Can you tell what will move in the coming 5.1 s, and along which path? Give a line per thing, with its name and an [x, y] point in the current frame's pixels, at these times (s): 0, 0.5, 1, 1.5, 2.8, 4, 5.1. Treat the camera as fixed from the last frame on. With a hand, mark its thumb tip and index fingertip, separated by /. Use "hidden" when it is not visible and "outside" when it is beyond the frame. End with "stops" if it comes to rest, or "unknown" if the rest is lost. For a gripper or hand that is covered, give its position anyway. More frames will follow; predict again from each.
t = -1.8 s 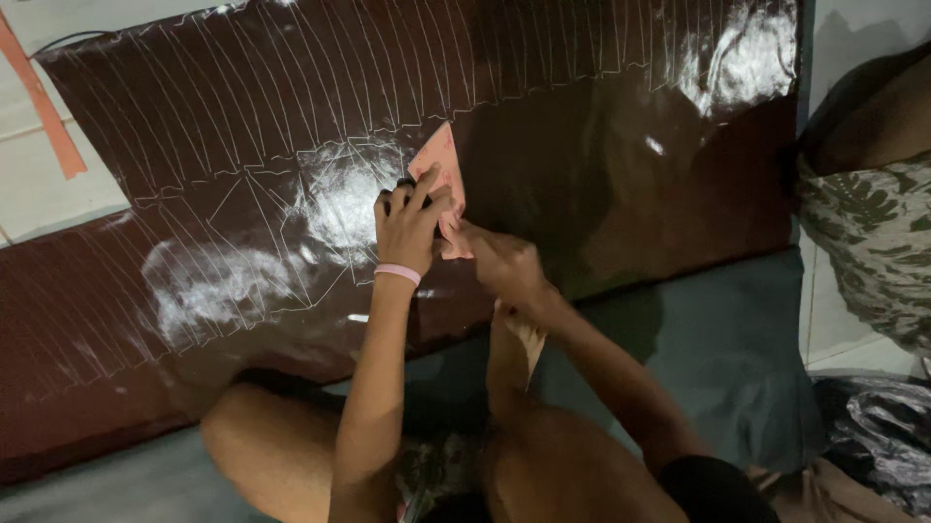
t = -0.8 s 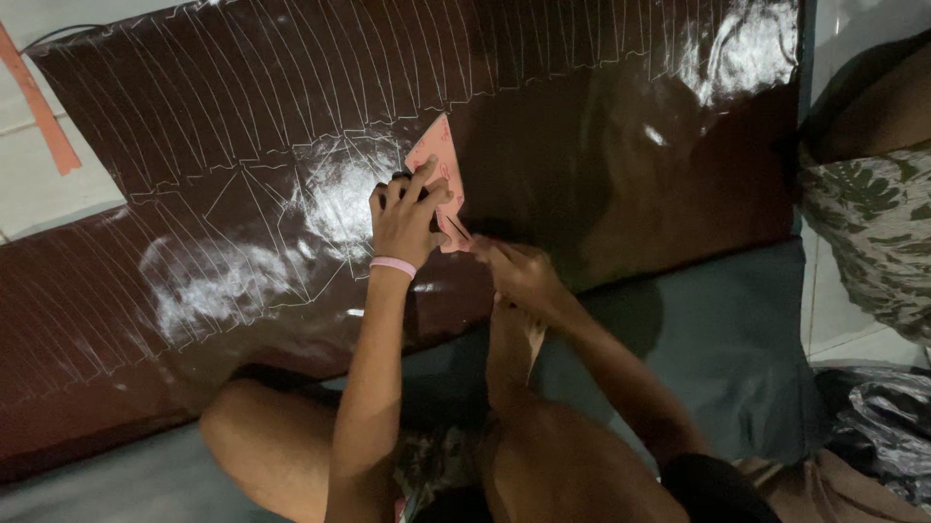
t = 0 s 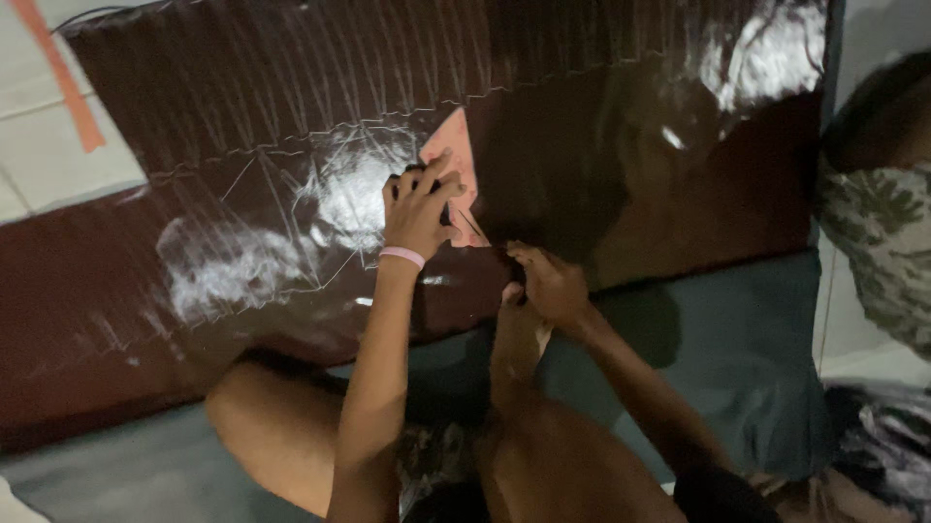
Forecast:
pink paper pattern template: [457, 176] [456, 174] [445, 201] [440, 187] [458, 177] [459, 169] [454, 177]
thin marking pen: [508, 248] [477, 224] [482, 278] hidden [561, 190] hidden hidden
left hand: [457, 238]/[461, 192] [453, 237]/[458, 191] [435, 217]/[454, 208] [439, 194]/[424, 171] [453, 231]/[441, 176] [472, 210]/[466, 180] [463, 228]/[487, 178]
right hand: [525, 255]/[514, 245] [491, 232]/[482, 223] [493, 290]/[486, 285] [557, 256]/[551, 255] [481, 238]/[478, 187] [504, 180]/[514, 145] [457, 146]/[461, 146]

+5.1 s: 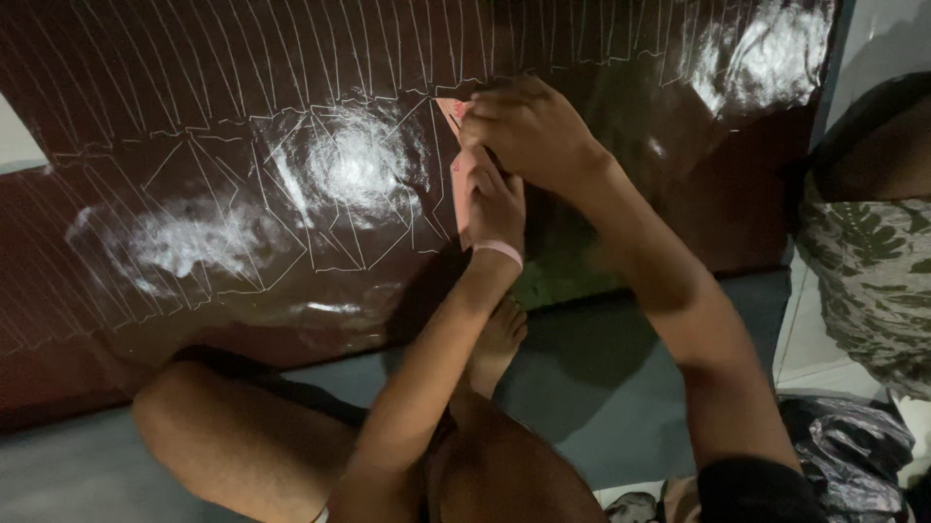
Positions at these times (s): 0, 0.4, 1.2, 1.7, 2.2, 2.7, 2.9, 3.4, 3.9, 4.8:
pink paper pattern template: [461, 167] [469, 156] [476, 169] [479, 171] [471, 171] [466, 167] [463, 165] [449, 185] [528, 160] [523, 153]
thin marking pen: hidden hidden [507, 214] [489, 258] [516, 186] [455, 126] [477, 156] hidden hidden hidden
left hand: [468, 223]/[496, 171] [492, 186]/[489, 172] [457, 196]/[465, 149] [459, 216]/[468, 157] [454, 221]/[460, 160] [453, 222]/[456, 175] [452, 219]/[465, 175] [457, 202]/[465, 160] [529, 197]/[503, 158] [522, 233]/[504, 164]
right hand: [473, 138]/[478, 138] [464, 105]/[469, 96] [521, 228]/[514, 216] [504, 274]/[493, 266] [542, 198]/[527, 192] [482, 148]/[467, 134] [492, 176]/[485, 167] [593, 178]/[578, 173] [594, 201]/[597, 193] [539, 238]/[547, 181]

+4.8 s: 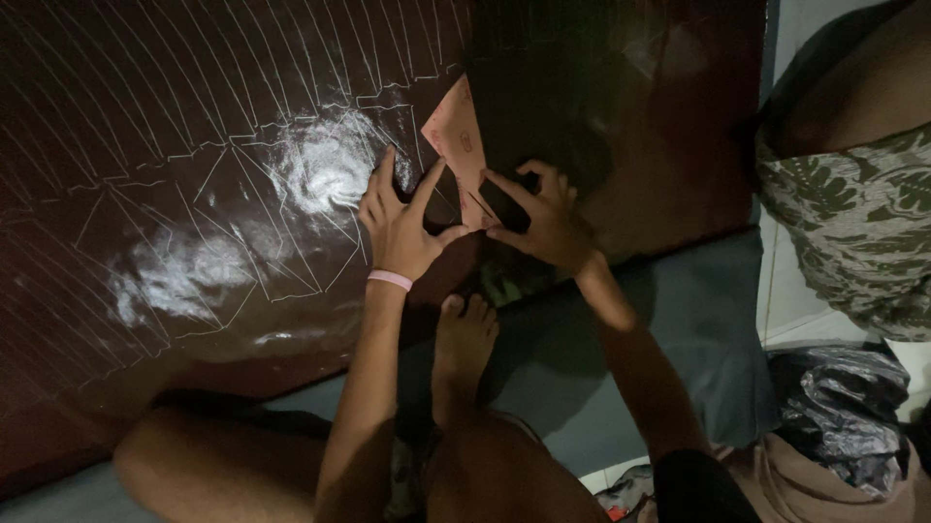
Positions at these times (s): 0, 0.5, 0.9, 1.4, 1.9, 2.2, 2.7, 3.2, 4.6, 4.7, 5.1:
left hand: [471, 233]/[442, 164] [470, 238]/[444, 164] [471, 238]/[445, 164] [472, 234]/[443, 164] [476, 233]/[443, 162] [473, 239]/[443, 163] [473, 240]/[442, 165] [472, 232]/[444, 168] [520, 217]/[505, 179] [511, 212]/[504, 173] [506, 193]/[497, 175]
right hand: [488, 236]/[489, 178] [485, 232]/[491, 176] [487, 234]/[492, 177] [488, 229]/[490, 178] [486, 233]/[489, 179] [487, 234]/[488, 180] [487, 234]/[487, 181] [490, 234]/[491, 182] [444, 140]/[440, 134] [440, 133]/[435, 129] [526, 86]/[497, 70]

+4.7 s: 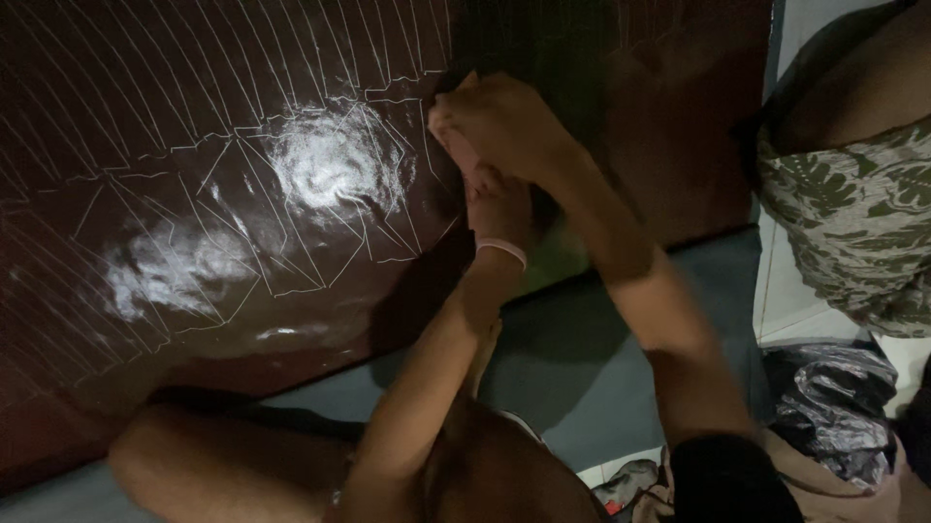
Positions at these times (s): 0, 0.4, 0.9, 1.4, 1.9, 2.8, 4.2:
pink paper pattern template: [461, 151] [468, 143] [472, 146] [471, 144] [473, 146] [472, 142] [563, 143]
left hand: [518, 206]/[510, 166] [513, 187]/[504, 169] [477, 194]/[483, 143] [475, 208]/[477, 175] [478, 214]/[478, 173] [475, 220]/[475, 158] [499, 237]/[487, 207]
right hand: [443, 127]/[439, 123] [532, 76]/[502, 61] [515, 184]/[498, 165] [518, 224]/[504, 208] [515, 272]/[504, 250] [531, 224]/[517, 219] [599, 296]/[603, 295]

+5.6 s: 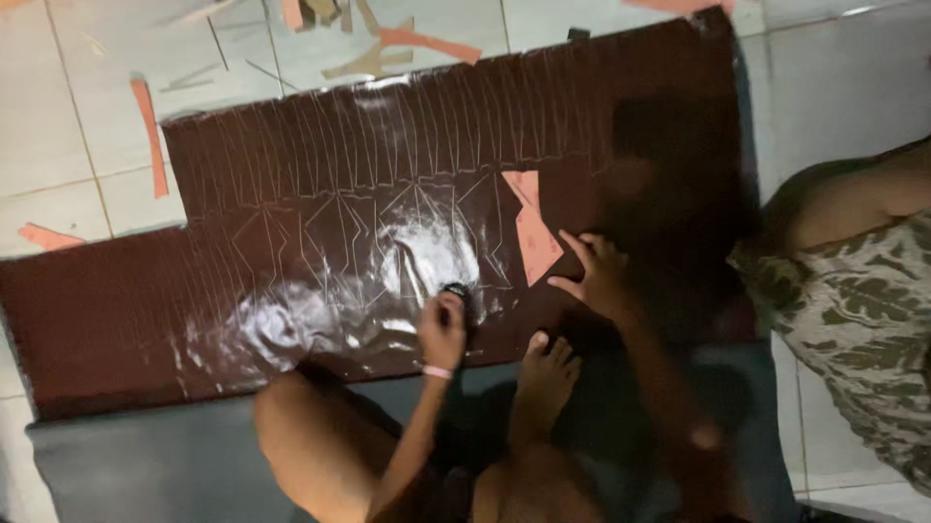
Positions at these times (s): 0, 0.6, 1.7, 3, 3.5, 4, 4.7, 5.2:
pink paper pattern template: [531, 225] [522, 216] [532, 208] [529, 206] [528, 207] [527, 206] [535, 206] [529, 199]
left hand: [449, 301]/[452, 302] [342, 307]/[315, 270] [521, 250]/[514, 215] [523, 250]/[513, 214] [523, 255]/[513, 215] [552, 231]/[544, 203] [564, 257]/[570, 225] [557, 219]/[547, 201]
right hand: [551, 283]/[566, 233] [532, 276]/[547, 229] [545, 264]/[556, 222] [543, 262]/[553, 220] [543, 264]/[553, 221] [568, 192]/[562, 182] [531, 251]/[523, 251] [508, 156]/[514, 155]

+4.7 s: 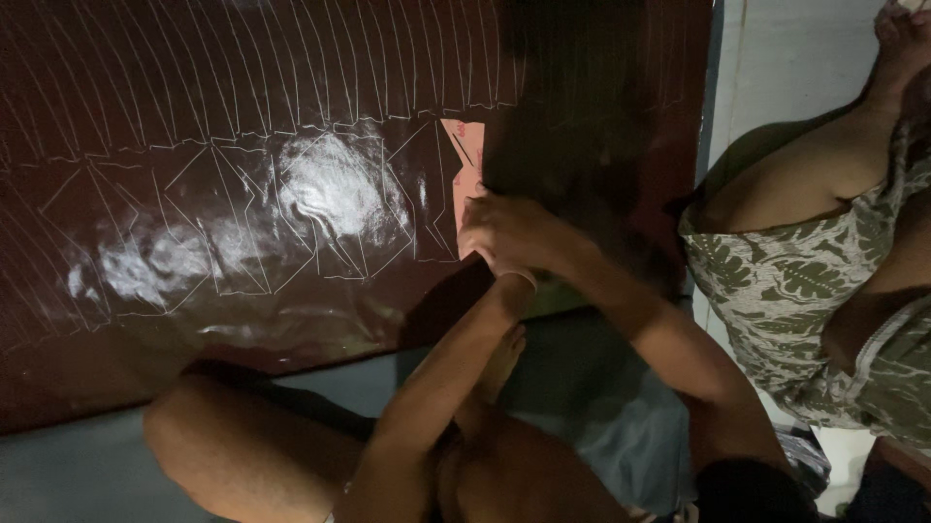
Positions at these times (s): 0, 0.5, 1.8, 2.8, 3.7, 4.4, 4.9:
pink paper pattern template: [467, 182] [460, 174] [476, 193] [471, 193] [459, 200] [235, 225] [80, 160]
left hand: [497, 243]/[504, 205] [492, 200]/[480, 176] [464, 238]/[461, 178] [459, 238]/[460, 180] [455, 231]/[473, 202] [238, 234]/[215, 223] [266, 115]/[221, 114]
right hand: [473, 253]/[463, 252] [448, 131]/[457, 130] [533, 262]/[522, 249] [537, 246]/[525, 231] [526, 196]/[515, 182] [446, 360]/[443, 358] [485, 346]/[491, 342]

